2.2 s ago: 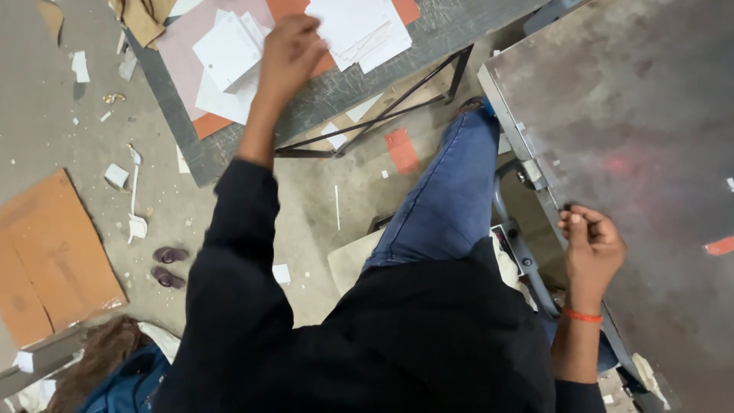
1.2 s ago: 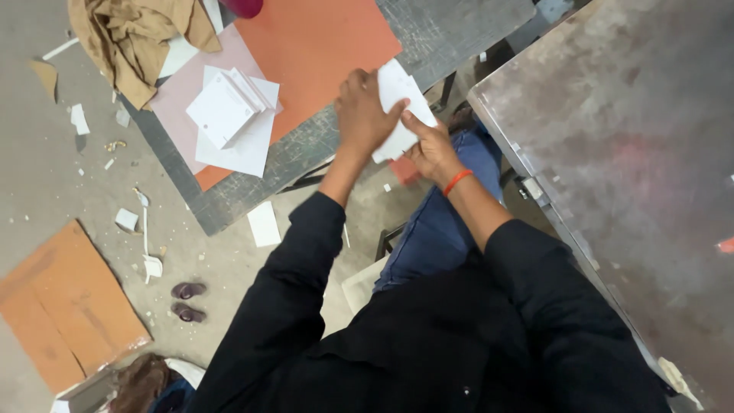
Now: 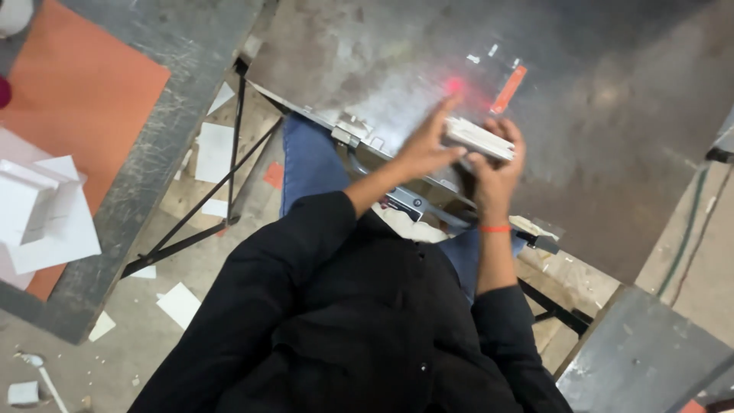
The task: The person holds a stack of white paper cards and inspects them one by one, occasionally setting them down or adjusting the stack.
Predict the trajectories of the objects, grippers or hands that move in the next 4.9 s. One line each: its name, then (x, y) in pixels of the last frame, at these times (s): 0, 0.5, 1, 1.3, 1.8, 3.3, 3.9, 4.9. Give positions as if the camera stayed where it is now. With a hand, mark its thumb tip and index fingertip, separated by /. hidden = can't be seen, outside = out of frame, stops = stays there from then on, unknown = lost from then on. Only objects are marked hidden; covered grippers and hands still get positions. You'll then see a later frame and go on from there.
stack of white paper cards: (479, 139) (469, 137) (475, 134) (475, 143) (474, 144) (31, 230) outside hidden
left hand: (459, 149)/(459, 100) (449, 151)/(480, 117) (453, 143)/(459, 103) (450, 145)/(452, 122) (443, 144)/(446, 109) (28, 250)/(43, 247) (142, 178)/(152, 184) (470, 183)/(469, 186)
right hand: (469, 151)/(499, 121) (475, 158)/(496, 127) (477, 150)/(499, 128) (479, 159)/(489, 145) (482, 161)/(500, 146) (413, 144)/(409, 140) (399, 159)/(399, 153) outside

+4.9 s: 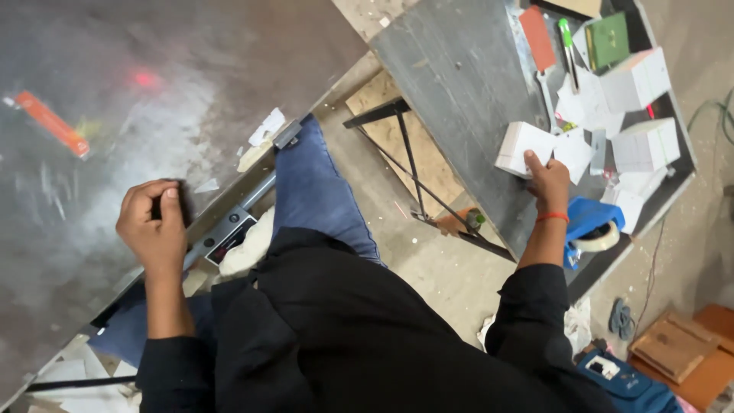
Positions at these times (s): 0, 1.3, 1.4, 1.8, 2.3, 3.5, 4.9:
stack of white paper cards: (524, 150) (239, 216) (214, 249) (116, 149) (163, 152) (149, 137) (161, 140)
left hand: (169, 189)/(173, 191) (165, 218)/(248, 220) (150, 222)/(230, 218) (126, 177)/(64, 148) (180, 170)/(87, 136) (181, 168)/(77, 139) (161, 167)/(84, 132)
right hand: (535, 149)/(537, 166) (266, 239)/(236, 184) (232, 259)/(181, 220) (151, 169)/(124, 97) (179, 159)/(161, 78) (168, 158)/(146, 95) (180, 147)/(161, 100)

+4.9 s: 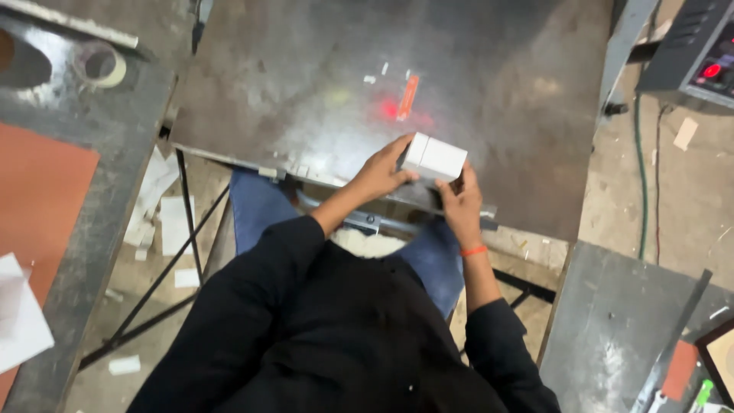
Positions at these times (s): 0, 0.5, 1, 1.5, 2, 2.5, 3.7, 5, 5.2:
stack of white paper cards: (435, 161) (430, 151) (426, 159) (422, 155) (421, 156) (429, 192) (410, 185) (578, 292) (572, 290)
left hand: (416, 170)/(413, 124) (415, 164)/(417, 120) (416, 179)/(432, 126) (409, 169)/(394, 128) (405, 165)/(396, 132) (417, 190)/(416, 169) (404, 185)/(409, 175) (435, 255)/(438, 256) (365, 231)/(366, 228)
right hand: (439, 172)/(460, 147) (437, 173)/(456, 147) (427, 181)/(459, 139) (424, 173)/(448, 146) (431, 172)/(446, 148) (439, 199)/(445, 173) (431, 198)/(444, 172) (612, 295)/(609, 291) (606, 289)/(600, 281)

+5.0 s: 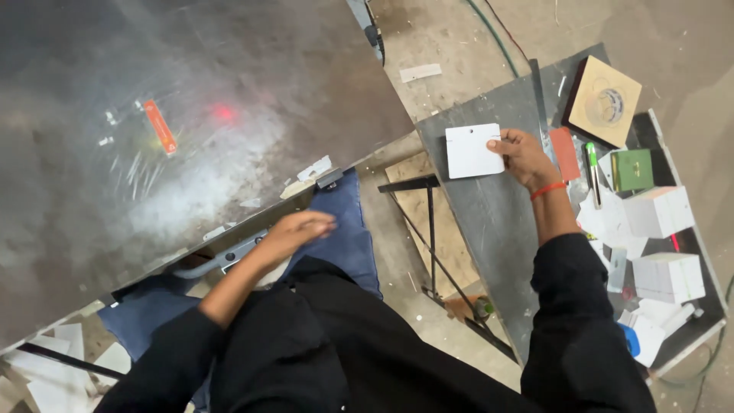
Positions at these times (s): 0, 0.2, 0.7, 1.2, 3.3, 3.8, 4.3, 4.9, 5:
thick stack of white paper cards: (669, 276) (669, 276) (669, 276) (669, 276) hidden (175, 203) (214, 158) (202, 155) (198, 155)
left hand: (322, 226)/(330, 221) (259, 246)/(262, 240) (251, 241)/(255, 242) (281, 246)/(275, 243) (266, 231)/(265, 225) (200, 183)/(186, 162) (250, 168)/(197, 116) (249, 178)/(183, 148) (245, 170)/(179, 145)
right hand: (489, 141)/(486, 137) (483, 138)/(477, 133) (494, 135)/(508, 125) (501, 130)/(530, 114) unknown

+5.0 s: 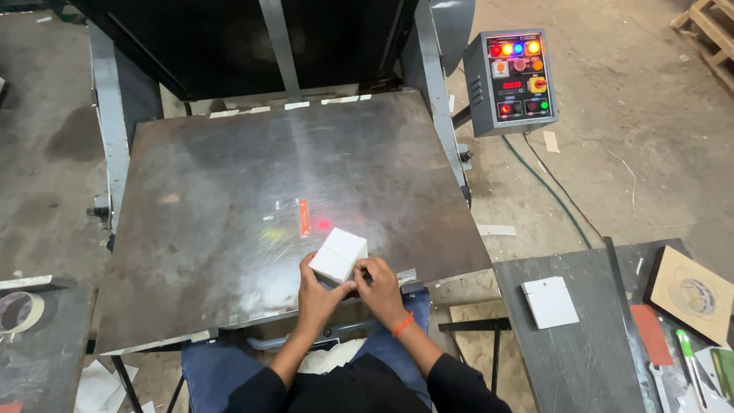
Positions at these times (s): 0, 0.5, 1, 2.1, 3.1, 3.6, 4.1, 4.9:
thick stack of white paper cards: (339, 257) (330, 253) (347, 274) (349, 272) (391, 316) (530, 384) outside outside
thin green rubber band: (337, 255) (347, 263) (393, 263) outside hidden hidden hidden hidden
left hand: (353, 283)/(314, 253) (327, 257)/(317, 243) (338, 275)/(335, 258) (338, 279)/(334, 258) (383, 297)/(391, 295) (372, 273)/(376, 271) (366, 273)/(370, 271) (357, 281)/(360, 281)
right hand: (357, 270)/(360, 266) (351, 264)/(349, 262) (384, 252)/(385, 252) (585, 384)/(592, 384) (408, 311)/(395, 302) unknown

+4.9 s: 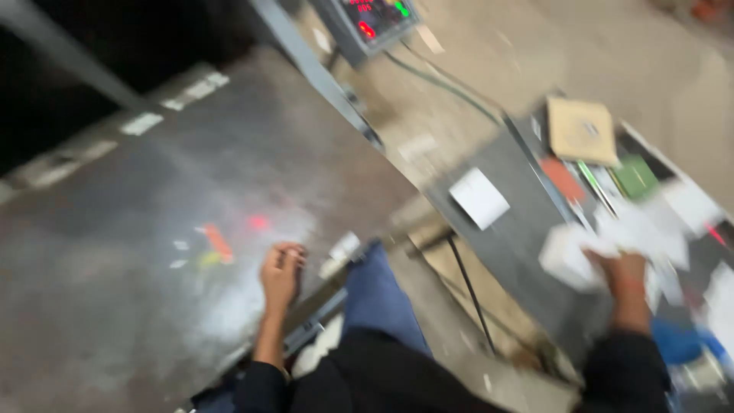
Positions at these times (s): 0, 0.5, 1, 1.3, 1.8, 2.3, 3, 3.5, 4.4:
thick stack of white paper cards: (576, 256) (580, 249) (594, 245) (574, 247) (279, 256) (266, 256) (279, 248) (275, 252) (273, 244)
left hand: (293, 251)/(297, 250) (291, 251)/(293, 246) (294, 249)/(296, 244) (290, 252)/(293, 247) (273, 267)/(261, 256) (255, 292)/(252, 270) (282, 264)/(247, 237) (279, 268)/(251, 243) (278, 262)/(256, 243)
right hand: (588, 256)/(612, 256) (578, 237)/(596, 242) (587, 232)/(598, 243) (584, 241)/(576, 249) (290, 258)/(293, 241) (279, 245)/(270, 237) (286, 246)/(286, 214) (286, 262)/(277, 227) (286, 251)/(276, 227)

